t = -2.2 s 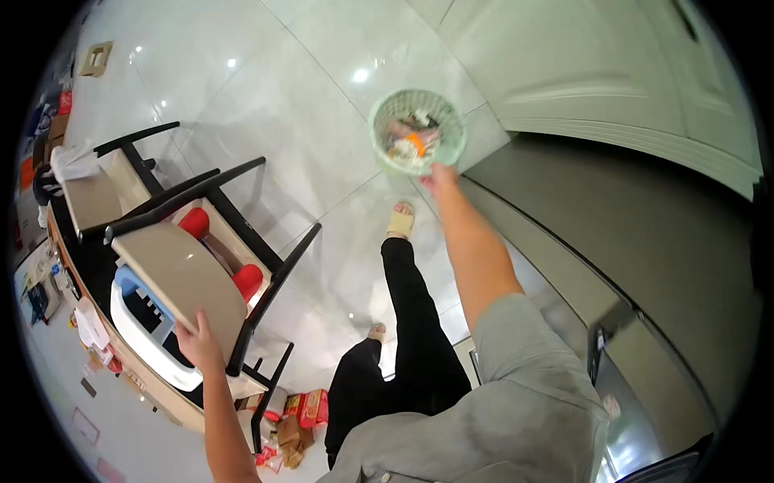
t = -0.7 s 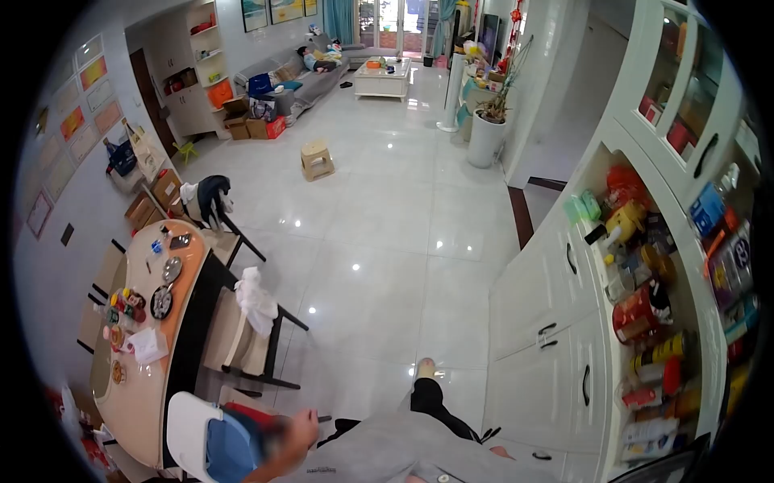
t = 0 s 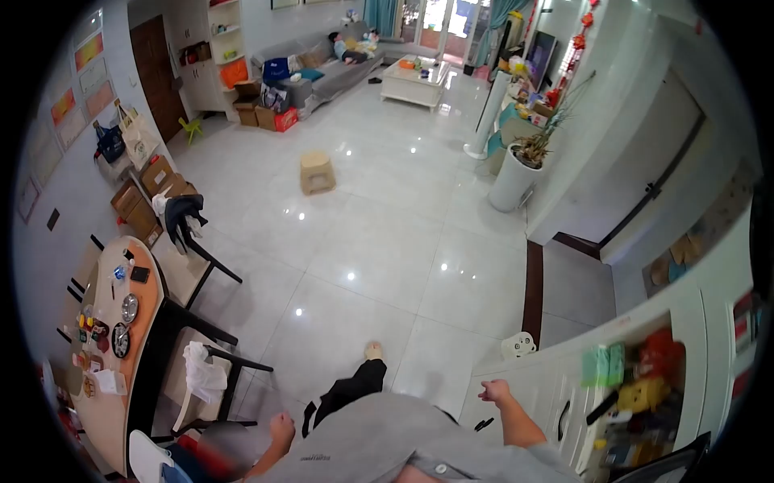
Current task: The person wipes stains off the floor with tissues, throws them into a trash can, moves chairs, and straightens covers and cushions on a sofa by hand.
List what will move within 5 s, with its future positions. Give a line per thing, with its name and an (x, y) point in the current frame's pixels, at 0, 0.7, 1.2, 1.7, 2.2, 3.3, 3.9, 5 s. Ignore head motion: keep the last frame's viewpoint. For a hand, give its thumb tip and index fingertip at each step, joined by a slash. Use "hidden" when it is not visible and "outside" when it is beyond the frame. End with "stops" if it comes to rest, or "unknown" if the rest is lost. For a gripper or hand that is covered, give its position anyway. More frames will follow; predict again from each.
left hand: (285, 411)/(290, 422) (436, 69)/(446, 60) (409, 45)/(416, 44) (339, 109)/(339, 113) (343, 115)/(342, 118) (325, 87)/(324, 91) (323, 87)/(323, 90) (320, 74)/(320, 75)
right hand: (483, 386)/(484, 389) (484, 292)/(484, 296) (463, 167)/(465, 172) (438, 146)/(440, 148) (419, 109)/(422, 111) (409, 55)/(417, 49) (379, 33)/(385, 27) (331, 30)/(329, 31)

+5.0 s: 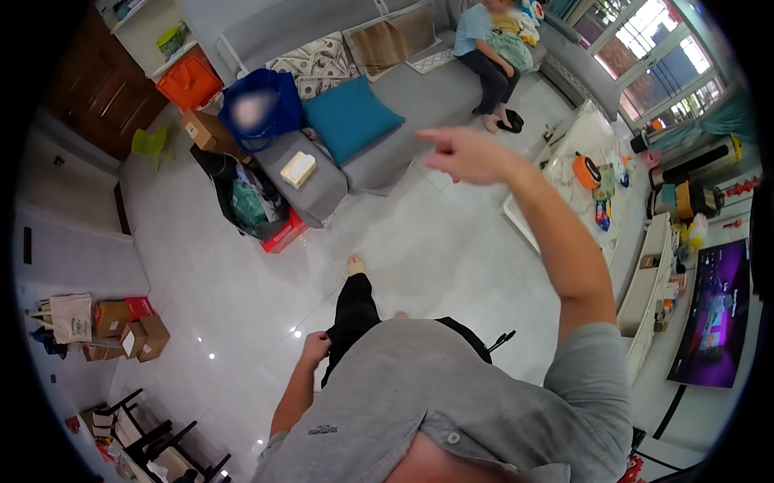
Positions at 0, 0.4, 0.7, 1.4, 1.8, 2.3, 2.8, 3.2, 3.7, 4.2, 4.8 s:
teal square cushion: (351, 120) (351, 120) (351, 120) (351, 120) (351, 120) (351, 120) (351, 120) (351, 120) (351, 120) (372, 89) (325, 28)
left hand: (326, 340)/(326, 342) (267, 287)/(268, 289) (294, 236)/(294, 240) (364, 225)/(361, 229) (364, 173)/(367, 178) (374, 143)/(375, 148) (469, 147)/(472, 151) (474, 159)/(477, 165) (372, 125)/(377, 135) (378, 88)/(375, 96) (324, 48)/(327, 51)
right hand: (437, 165)/(423, 140) (487, 204)/(494, 193) (519, 217)/(525, 216) (540, 164)/(541, 169) (514, 103)/(517, 107) (501, 79)/(504, 83) (434, 40)/(434, 41) (383, 28)/(377, 19) (399, 30)/(393, 20) (401, 68)/(402, 71) (368, 10)/(366, 11)

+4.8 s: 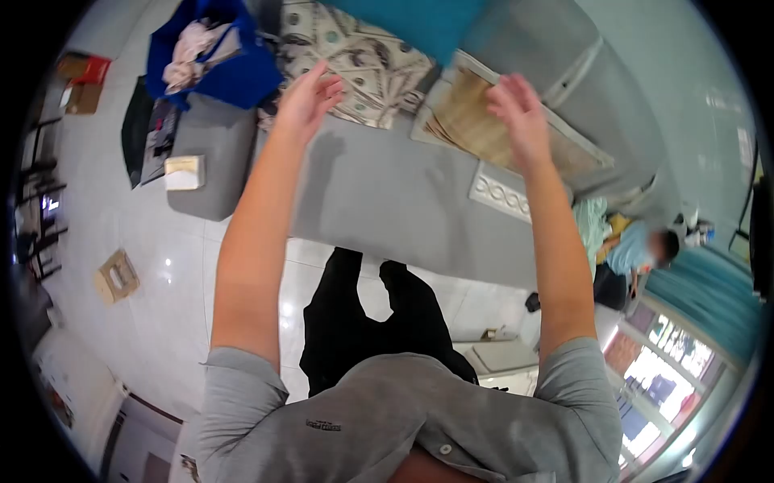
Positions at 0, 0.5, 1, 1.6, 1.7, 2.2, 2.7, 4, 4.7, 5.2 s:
teal square cushion: (417, 22) (363, 2) (342, 53) (361, 109) stops
long brown pillow with beige border: (502, 124) (522, 135) (511, 248) (479, 235) (468, 237) (385, 178) (447, 176) stops
gray backrest cover with patterned trim: (611, 115) (611, 115) (611, 115) (611, 115) (611, 115) (611, 115) (535, 171) (581, 145) (599, 133) (603, 116)
left hand: (323, 70)/(330, 76) (379, 187)/(378, 191) (334, 137)/(330, 130) (360, 183)/(341, 190) (349, 187)/(344, 198) (273, 158)/(259, 157) (448, 250)/(436, 249) (591, 102)/(565, 85) (628, 54)/(620, 48) (630, 59)/(602, 41)
right hand: (500, 97)/(506, 87) (543, 132)/(558, 114) (520, 267)/(519, 263) (493, 248)/(498, 228) (490, 246)/(489, 231) (413, 173)/(424, 151) (515, 203)/(507, 205) (636, 193)/(635, 195) (680, 172)/(676, 167) (664, 201)/(665, 198)

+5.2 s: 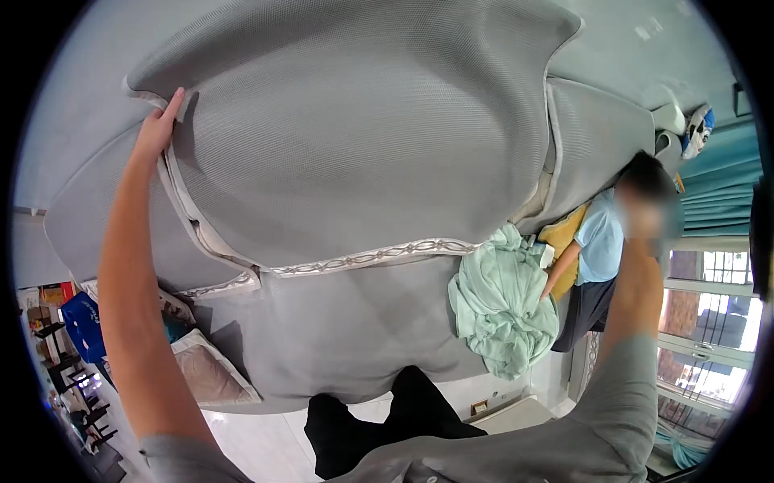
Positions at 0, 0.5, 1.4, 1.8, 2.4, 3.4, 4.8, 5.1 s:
gray backrest cover with patterned trim: (357, 139) (368, 138) (362, 169) (361, 156) (359, 205) (448, 263) stops
gray sofa seat cover: (357, 332) (357, 332) (357, 332) (357, 332) (357, 332) (338, 347) hidden (322, 365)
left hand: (183, 90)/(172, 113) (192, 100)/(168, 116) (157, 178)/(163, 185) (154, 138)/(155, 149) (267, 303)/(252, 290) (312, 389)/(296, 380) unknown
right hand: (606, 155)/(606, 144) (524, 57)/(540, 68) (573, 122)/(566, 128) (591, 90)/(593, 101) (438, 185)/(475, 156) (368, 321)/(372, 309) unknown

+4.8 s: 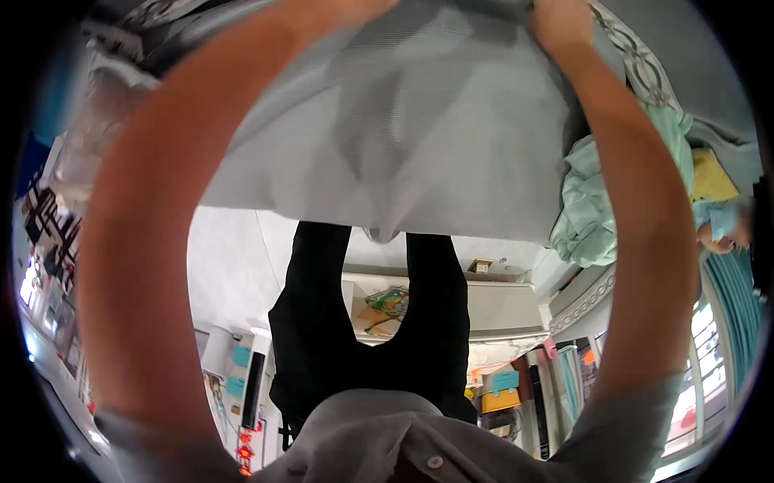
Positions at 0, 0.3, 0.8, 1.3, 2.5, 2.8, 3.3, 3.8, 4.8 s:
gray sofa seat cover: hidden (339, 139) (489, 159) (696, 308) (696, 308) (716, 254) (675, 190) (687, 189) (632, 134)
mint green blanket: (593, 205) (593, 205) (628, 174) (612, 217) (300, 98) (292, 66) stops

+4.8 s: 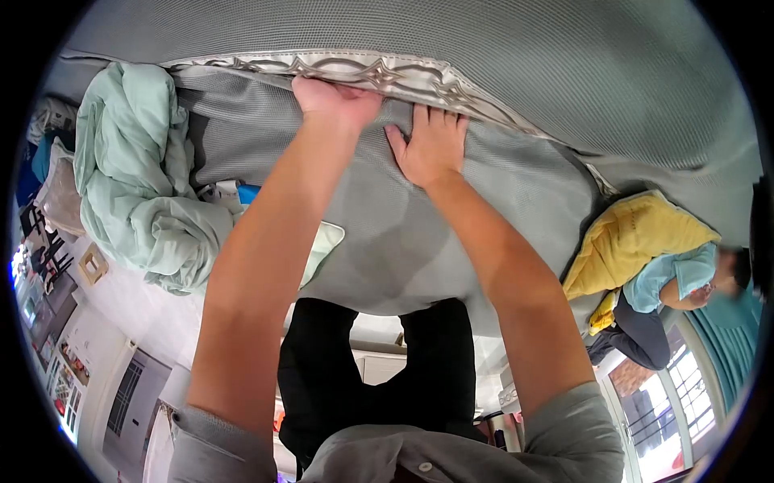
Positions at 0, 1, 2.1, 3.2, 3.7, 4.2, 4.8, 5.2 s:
gray sofa seat cover: (387, 217) (337, 185) (229, 154) (206, 149) (158, 143) (159, 128) (178, 117) (189, 181)
mint green blanket: (139, 181) (139, 181) (129, 212) (119, 170) (142, 185) (149, 188) (164, 194) (164, 194)
left hand: (311, 66)/(345, 48) (307, 72)/(300, 64) (138, 169)/(123, 155) (134, 64)/(145, 52) (124, 122)/(125, 117) (121, 115)/(129, 117) (95, 95)/(115, 85) (119, 181)/(118, 147)

